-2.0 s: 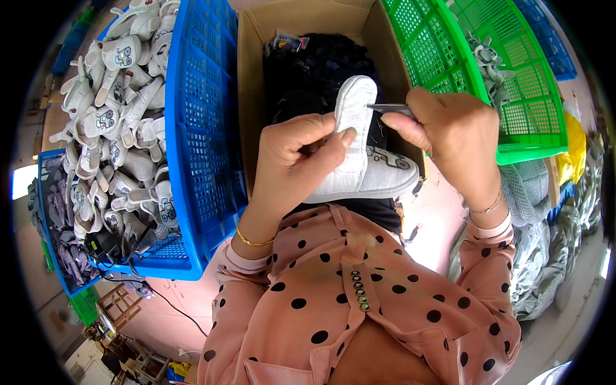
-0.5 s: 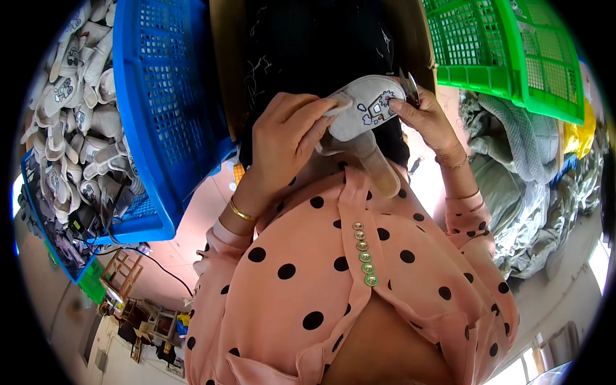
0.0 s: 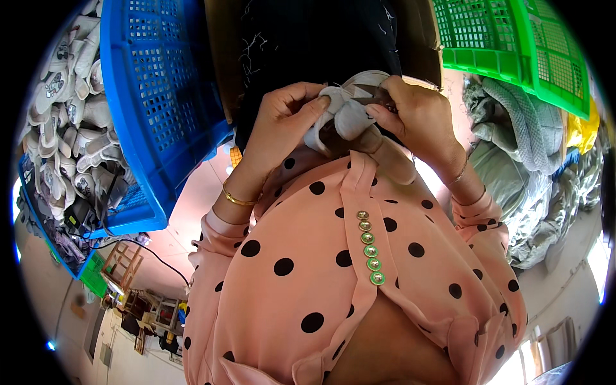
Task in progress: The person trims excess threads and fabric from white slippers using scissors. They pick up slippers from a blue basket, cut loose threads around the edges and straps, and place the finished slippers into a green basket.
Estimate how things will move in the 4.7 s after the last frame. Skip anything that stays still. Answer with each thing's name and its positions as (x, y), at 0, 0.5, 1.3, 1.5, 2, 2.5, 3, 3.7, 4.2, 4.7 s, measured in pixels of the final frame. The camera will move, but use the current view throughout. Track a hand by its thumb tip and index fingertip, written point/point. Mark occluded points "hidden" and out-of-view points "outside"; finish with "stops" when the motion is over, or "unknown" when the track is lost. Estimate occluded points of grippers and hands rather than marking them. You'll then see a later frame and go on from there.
left hand: (328, 101)/(334, 94) (327, 102)/(337, 96) (331, 110)/(343, 99) (330, 111)/(340, 98) (328, 111)/(341, 101) stops
right hand: (365, 109)/(388, 93) (360, 112)/(388, 104) (362, 109)/(385, 98) (365, 113)/(394, 106) (363, 114)/(394, 106) (365, 117)/(397, 109) (364, 116)/(397, 109) (365, 117)/(394, 108) (362, 118)/(395, 111) (361, 111)/(385, 106)

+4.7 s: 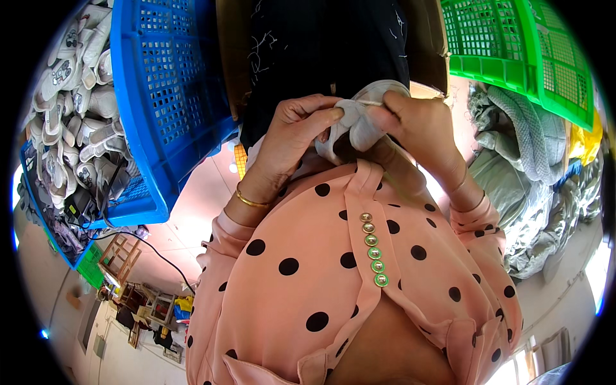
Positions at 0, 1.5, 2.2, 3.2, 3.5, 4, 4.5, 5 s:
white slipper with tractor print: (360, 121) (348, 134) (348, 134) (346, 90) (342, 90) (345, 87) (349, 98) (346, 99)
small metal thread scissors: (373, 103) (365, 108) (368, 109) (375, 95) (365, 104) (369, 101) (363, 97) (358, 85)
left hand: (337, 113)/(349, 106) (334, 113)/(341, 107) (336, 115)/(344, 109) (335, 121)/(343, 113) (332, 126)/(339, 115) (341, 107)/(346, 100) (335, 103)/(332, 102) (323, 93)/(324, 96)
right hand: (367, 113)/(391, 110) (363, 121)/(385, 107) (361, 117)/(379, 108) (353, 106)/(361, 121) (348, 106)/(358, 120) (352, 111)/(354, 117) (362, 113)/(388, 96) (356, 102)/(382, 96)

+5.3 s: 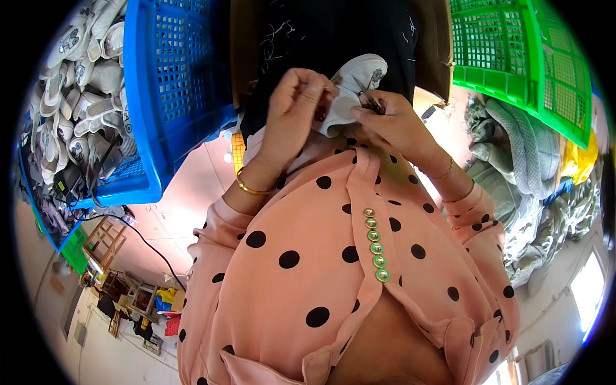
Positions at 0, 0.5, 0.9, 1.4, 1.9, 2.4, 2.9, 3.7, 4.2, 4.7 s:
white slipper with tractor print: (350, 94) (365, 81) (390, 64) (398, 38) (361, 79) (370, 93) (373, 98) (371, 93) (369, 97) (353, 103)
small metal thread scissors: (372, 102) (406, 88) (441, 52) (462, 53) (424, 108) (411, 94) (394, 125) (388, 59) (386, 66) (392, 60)
left hand: (317, 80)/(321, 78) (330, 95)/(340, 63) (359, 29)/(371, 15) (382, 73)/(399, 23) (350, 121)/(363, 114) (354, 133)/(373, 125) (357, 142)/(376, 133) (367, 104)/(366, 95) (368, 119)/(363, 107) (362, 84)/(363, 68)
right hand: (353, 112)/(361, 119) (381, 90)/(373, 98) (406, 39)/(410, 44) (435, 38)/(429, 54) (398, 101)/(393, 108) (393, 94)/(397, 93) (391, 132)/(417, 136) (388, 72)/(395, 63) (388, 76)/(398, 80) (392, 73)/(394, 87)

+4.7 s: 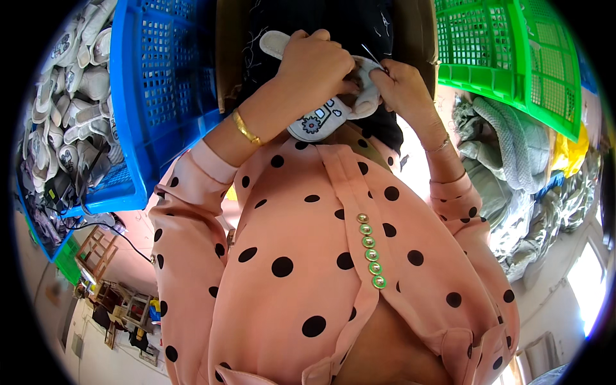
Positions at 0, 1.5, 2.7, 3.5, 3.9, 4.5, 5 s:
white slipper with tractor print: (337, 104) (338, 108) (365, 66) outside outside outside outside
small metal thread scissors: (375, 60) (368, 68) hidden outside (415, 25) (372, 19) (387, 17)
left hand: (346, 84)/(347, 68) (352, 75)/(357, 68) (335, 35)/(339, 34) (373, 43)/(385, 12) outside (368, 54)/(365, 27) (346, 13)/outside
right hand: (376, 72)/(379, 86) (402, 76)/(398, 77) (384, 82)/(389, 78) (400, 5)/(406, 2) (407, 27)/outside (375, 27)/outside (369, 23)/(394, 7)

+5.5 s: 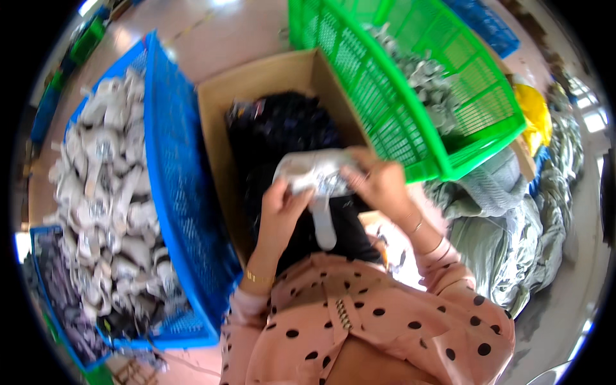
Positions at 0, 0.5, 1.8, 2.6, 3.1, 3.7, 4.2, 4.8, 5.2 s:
white slipper with tractor print: (316, 173) (304, 158) (310, 152) (313, 142) (312, 186) (299, 181) (323, 163) (435, 73) hidden
small metal thread scissors: (356, 170) (363, 157) (364, 150) (375, 132) (345, 155) (326, 181) (348, 151) (404, 124) (338, 146)
left hand: (311, 191)/(308, 180) (288, 194)/(288, 167) (300, 185)/(288, 161) (302, 198)/(297, 185) (285, 190)/(291, 191) (250, 179)/(265, 170) (307, 207)/(301, 207) (163, 277)/(159, 277) (176, 269)/(172, 262)
right hand: (341, 175)/(347, 156) (336, 167)/(335, 136) (335, 152)/(337, 135) (348, 134)/(346, 132) (318, 177)/(330, 147) (301, 203)/(324, 149) (330, 160)/(328, 159) (424, 113)/(394, 111) (332, 155)/(323, 165)

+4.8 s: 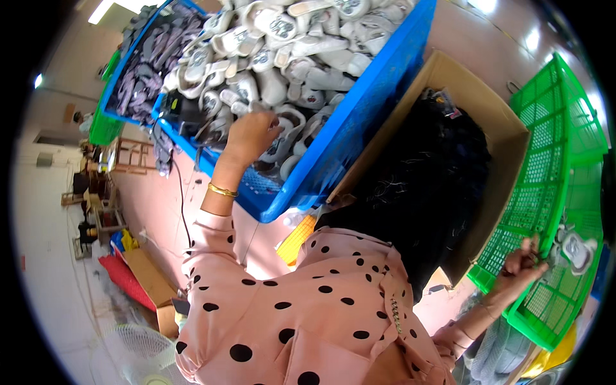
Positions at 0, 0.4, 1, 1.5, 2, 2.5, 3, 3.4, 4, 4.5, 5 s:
small metal thread scissors: (532, 252) (502, 215) (458, 236) (452, 258) (448, 259) (435, 262) (436, 258) (445, 260) (475, 278) (465, 275) (429, 254)
white slipper with tractor print: (279, 135) (270, 138) (423, 252) (415, 258) (423, 251) (410, 255) (412, 251) (413, 252) (415, 257) stops
left hand: (283, 127)/(278, 123) (283, 133)/(286, 125) (388, 250)/(406, 246) (447, 253)/(450, 249) (407, 279)/(417, 274) (419, 249)/(426, 242) (419, 245)/(431, 235) (431, 231)/(427, 230) (426, 250)/(432, 245) (434, 241)/(431, 238) (431, 238)/(432, 236)
right hand: (547, 262)/(536, 238) (495, 215)/(483, 212) (456, 244)/(441, 229) (439, 256)/(434, 275) (440, 254)/(434, 282) (422, 258)/(416, 268) (422, 255)/(416, 259) (433, 254)/(425, 264) (464, 265)/(457, 273) (461, 274)/(462, 277) (425, 256)/(431, 265)

